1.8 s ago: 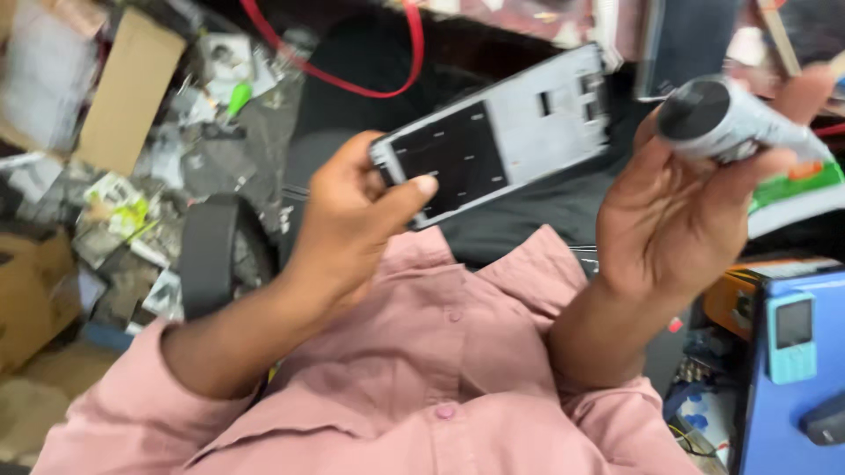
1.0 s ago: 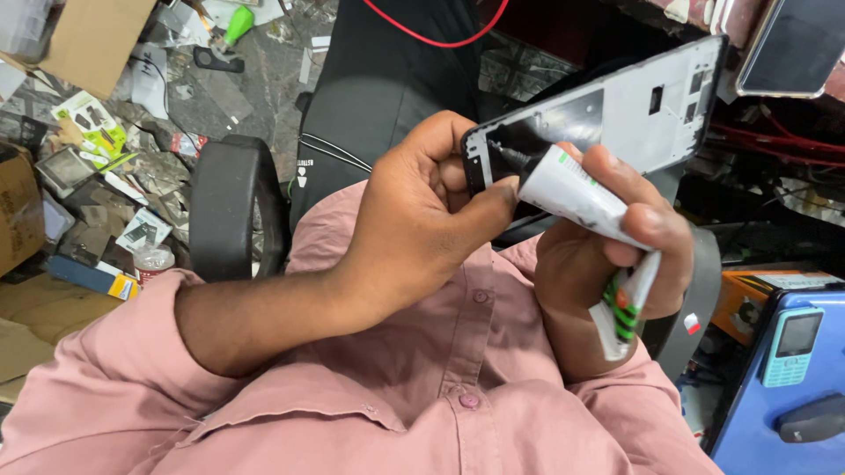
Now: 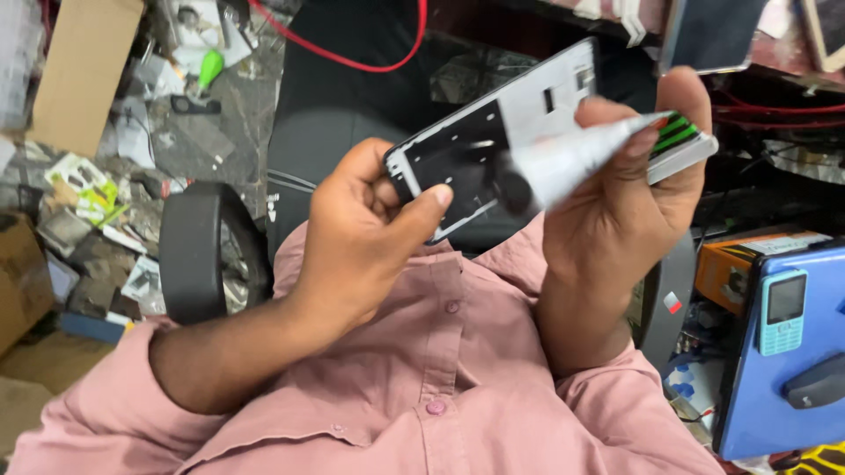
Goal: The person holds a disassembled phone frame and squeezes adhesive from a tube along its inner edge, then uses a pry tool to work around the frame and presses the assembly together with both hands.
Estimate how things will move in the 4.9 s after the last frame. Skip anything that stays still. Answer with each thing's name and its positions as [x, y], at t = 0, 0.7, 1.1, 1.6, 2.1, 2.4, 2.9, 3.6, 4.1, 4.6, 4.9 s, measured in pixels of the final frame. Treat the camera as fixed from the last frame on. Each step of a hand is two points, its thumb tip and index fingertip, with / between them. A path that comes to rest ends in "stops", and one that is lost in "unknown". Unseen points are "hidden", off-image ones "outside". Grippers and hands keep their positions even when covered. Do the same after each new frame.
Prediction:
silver and black phone frame: [499, 137] [332, 86] [360, 101] [471, 132] [525, 113] [531, 108] [531, 117] [528, 113] [526, 111] stops
white adhesive tube: [581, 158] [545, 79] [489, 72] [583, 122] [554, 194] [522, 220] [511, 223] [508, 215] [508, 212] [511, 208] [516, 203]
left hand: [441, 193]/[421, 180] [370, 133]/[358, 113] [367, 143]/[353, 124] [430, 173]/[417, 161] [458, 197]/[437, 182] [457, 200]/[434, 189] [459, 210]/[439, 191] [456, 206]/[430, 198] [449, 203]/[424, 196] stops
right hand: [640, 149]/[682, 74] [594, 68]/[586, 17] [565, 66]/[522, 23] [628, 128]/[609, 99] [574, 239]/[595, 187] [532, 256]/[561, 222] [511, 257]/[546, 219] [506, 250]/[546, 222] [505, 243]/[540, 222] [512, 231]/[543, 217] [510, 229]/[543, 212]

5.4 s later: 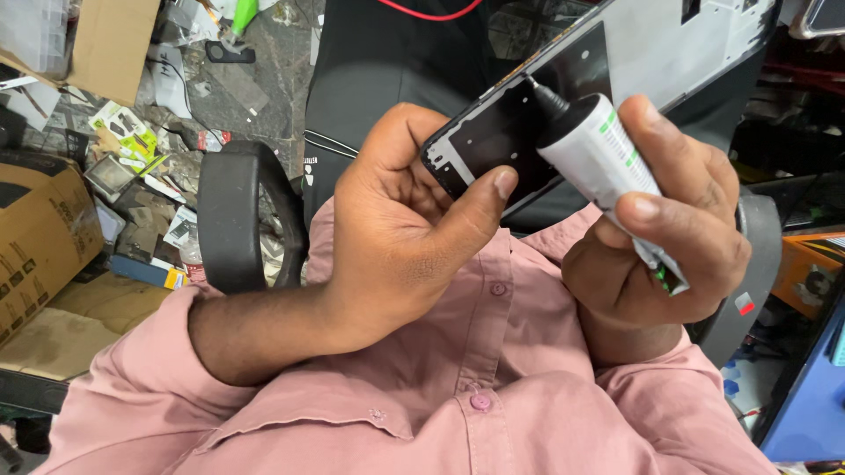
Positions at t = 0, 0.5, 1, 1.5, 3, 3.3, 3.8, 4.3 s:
silver and black phone frame: [605, 77] [602, 73] [584, 87] [585, 92] [572, 107] [572, 108] [567, 107] [567, 139]
white adhesive tube: [607, 169] [628, 157] [652, 143] [671, 129] [764, 87] [775, 84] [790, 78] [782, 36]
left hand: [500, 180]/[468, 171] [492, 183]/[462, 175] [486, 182]/[455, 169] [479, 187]/[446, 177] [464, 195]/[433, 178] [465, 194]/[435, 182] [463, 194]/[431, 176] [501, 229]/[497, 199]
right hand: [599, 204]/[643, 191] [637, 175]/[661, 177] [655, 173]/[687, 162] [681, 154]/[709, 147] [731, 152]/[798, 119] [741, 146]/[813, 117] [761, 138]/[827, 110] [776, 62]/[810, 27]

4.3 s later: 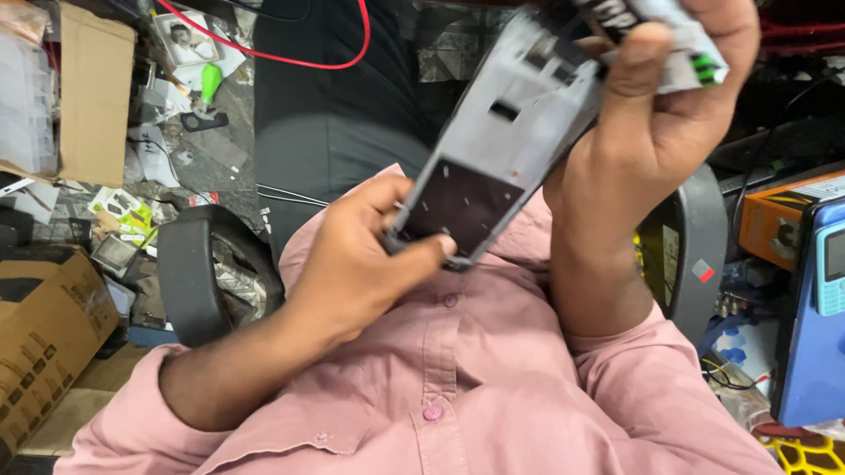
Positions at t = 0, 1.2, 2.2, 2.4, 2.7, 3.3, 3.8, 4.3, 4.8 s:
silver and black phone frame: [491, 148] [447, 131] [436, 149] [431, 148] [429, 144] [421, 156] [424, 139] [420, 140] [417, 138]
white adhesive tube: [640, 24] [484, 165] [467, 156] [468, 152] [470, 148] [450, 158] [479, 125] [489, 119] [506, 108]
left hand: [447, 243]/[440, 215] [465, 226]/[444, 213] [458, 225]/[444, 207] [458, 223]/[444, 205] [454, 224]/[442, 201] stops
right hand: [639, 49]/[666, 11] [513, 218]/[548, 160] [483, 212]/[516, 156] [488, 207]/[519, 150] [487, 201]/[520, 144] [470, 210]/[498, 161] [498, 181]/[530, 124] [505, 171]/[539, 115] [524, 165]/[556, 106]

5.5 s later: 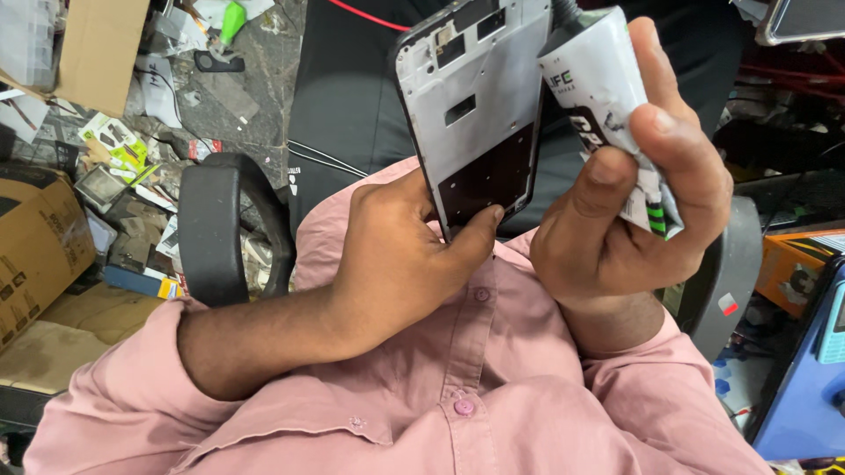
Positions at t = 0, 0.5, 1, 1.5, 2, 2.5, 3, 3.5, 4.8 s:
silver and black phone frame: [477, 119] [472, 113] [474, 110] [469, 106] [453, 106] [393, 66] [371, 65] [327, 65] [480, 134]
white adhesive tube: [603, 103] [617, 100] [628, 98] [617, 103] [648, 100] [604, 42] [548, 44] [658, 62] [686, 127]
left hand: [493, 215]/[484, 190] [488, 204]/[479, 188] [486, 199]/[472, 180] [483, 194]/[468, 178] [488, 193]/[480, 169] [483, 159]/[470, 121] [451, 135]/[439, 102] [441, 154]/[419, 130] [468, 221]/[455, 204]
right hand: [609, 165]/[666, 112] [626, 165]/[687, 107] [639, 165]/[709, 107] [631, 169]/[689, 112] [672, 166]/[747, 105] [646, 83]/[638, 28] [596, 62]/[588, 22] [694, 124]/[699, 70] [712, 207]/[741, 116]

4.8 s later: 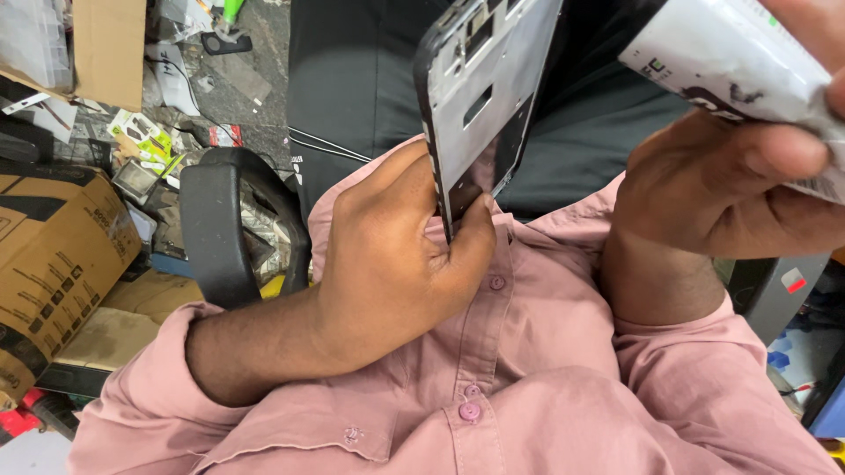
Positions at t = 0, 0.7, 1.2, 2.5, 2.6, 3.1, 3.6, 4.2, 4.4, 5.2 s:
silver and black phone frame: [488, 106] [487, 105] [489, 103] [480, 101] [479, 100] [466, 106] [463, 99] [456, 102] [451, 101] [440, 106]
white adhesive tube: [746, 77] [736, 76] [725, 85] [692, 101] [695, 100] [660, 111] [671, 109] [657, 118] [656, 119] [647, 124]
left hand: [480, 206]/[464, 187] [478, 204]/[464, 190] [481, 201]/[468, 183] [481, 196]/[469, 175] [481, 193]/[470, 172] [477, 193]/[462, 169] [479, 186]/[465, 144] [479, 186]/[468, 132] [477, 181]/[464, 131] [474, 180]/[457, 151]
right hand: [778, 178]/[823, 56] [765, 182]/[815, 61] [744, 183]/[818, 78] [722, 198]/[785, 98] [728, 198]/[787, 96] [678, 202]/[745, 109] [695, 199]/[756, 111] [676, 206]/[737, 124] [673, 195]/[730, 112] [677, 194]/[727, 113]

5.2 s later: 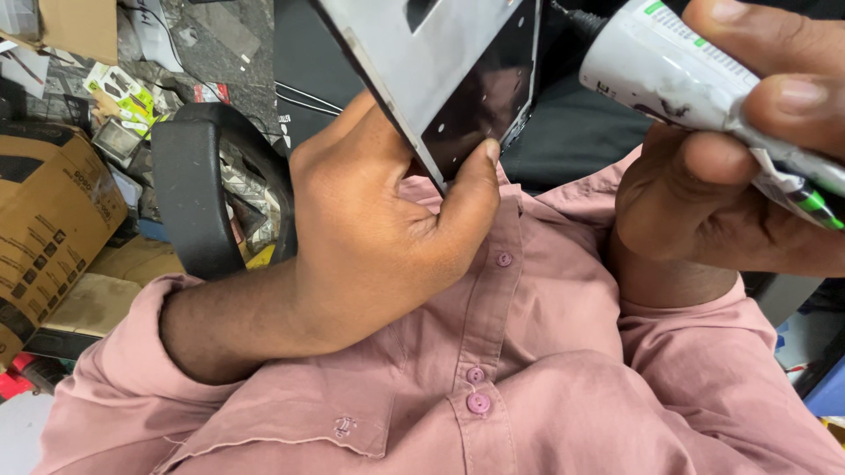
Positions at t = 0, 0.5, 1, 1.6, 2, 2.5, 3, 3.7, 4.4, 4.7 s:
silver and black phone frame: [446, 55] [436, 62] [428, 71] [422, 77] [431, 80] [428, 83] [427, 83] [431, 82] [428, 82] [398, 53]
white adhesive tube: [687, 82] [683, 90] [675, 96] [675, 99] [673, 99] [681, 96] [682, 95] [689, 92] [690, 99] [743, 99]
left hand: [481, 145]/[464, 110] [487, 149]/[462, 125] [486, 143]/[452, 140] [473, 143]/[449, 132] [479, 138]/[453, 131] [474, 133]/[444, 125] [479, 130]/[441, 122] [459, 136]/[444, 118] [463, 139]/[443, 101] [477, 120]/[440, 117]
right hand: [717, 165]/[784, 70] [710, 173]/[773, 83] [710, 181]/[761, 85] [705, 178]/[768, 99] [704, 176]/[765, 101] [729, 170]/[776, 94] [725, 156]/[767, 87] [738, 144]/[778, 75] [753, 149]/[779, 72] [738, 87]/[773, 45]

